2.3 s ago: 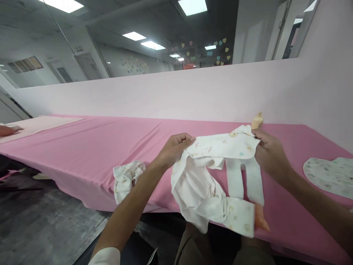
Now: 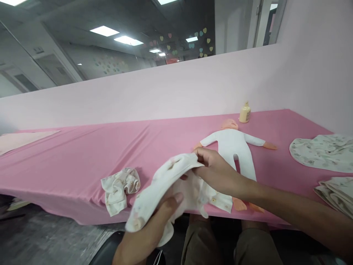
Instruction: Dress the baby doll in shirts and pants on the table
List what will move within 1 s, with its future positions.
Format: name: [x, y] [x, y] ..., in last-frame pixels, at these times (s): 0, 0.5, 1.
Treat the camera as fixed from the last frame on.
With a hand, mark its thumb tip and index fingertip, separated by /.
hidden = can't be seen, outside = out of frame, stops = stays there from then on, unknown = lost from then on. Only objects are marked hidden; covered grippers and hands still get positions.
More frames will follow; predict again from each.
white baby shirt with yellow print: [176, 184] [171, 192] [182, 175]
right hand: [192, 170]/[190, 166] [226, 170]/[221, 180] [223, 132]/[218, 138]

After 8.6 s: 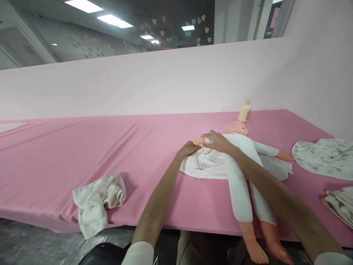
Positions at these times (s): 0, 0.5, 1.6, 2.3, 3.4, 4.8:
white baby shirt with yellow print: [207, 163] [208, 163] [218, 160] [222, 146] [261, 161] [264, 160]
left hand: [201, 149]/[199, 148] [197, 143]/[194, 144] [225, 139]/[218, 143] [233, 161]/[231, 161] [274, 147]/[275, 142] [285, 143]/[275, 141]
right hand: [204, 144]/[201, 138] [205, 144]/[201, 137] [210, 143]/[204, 142] [227, 133]/[223, 133] unknown

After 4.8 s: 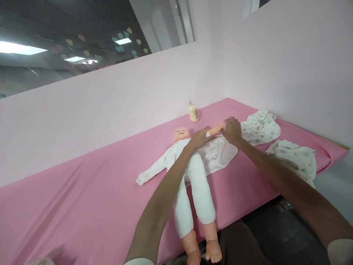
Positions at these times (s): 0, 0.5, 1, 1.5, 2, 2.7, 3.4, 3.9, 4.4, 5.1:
white baby shirt with yellow print: [215, 153] [212, 157] [213, 156] [215, 155] [212, 156] [207, 154] [180, 156] [189, 162] stops
baby doll with white body: [189, 156] [189, 157] [189, 157] [188, 157] [189, 158] [191, 163] stops
left hand: [217, 136]/[213, 136] [217, 135]/[213, 136] [217, 135]/[216, 131] [218, 142]/[214, 142] [215, 143]/[213, 144] [184, 161]/[179, 156] [186, 165]/[190, 157] [178, 146]/[176, 146] [176, 144]/[177, 146] [178, 142]/[178, 144]
right hand: [222, 128]/[224, 124] [210, 144]/[210, 142] unknown

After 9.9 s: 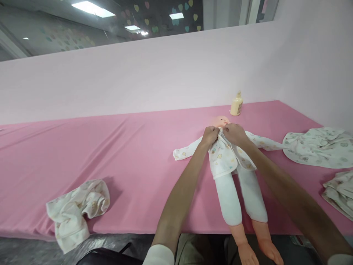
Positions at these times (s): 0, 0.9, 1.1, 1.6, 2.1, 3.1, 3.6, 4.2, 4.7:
left hand: [219, 132]/[216, 134] [218, 141]/[216, 139] [216, 138]/[216, 137] [216, 135]/[214, 135] [223, 132]/[222, 135] [224, 134]/[225, 138] [225, 134]/[227, 135] [226, 133]/[228, 135] [224, 135]/[224, 136]
right hand: [226, 130]/[223, 134] [229, 139]/[229, 138] [233, 136]/[231, 137] [237, 137]/[238, 137] [235, 131]/[238, 131] [232, 132]/[234, 134] [231, 133]/[234, 140] [231, 133]/[226, 137] [230, 133]/[226, 135]

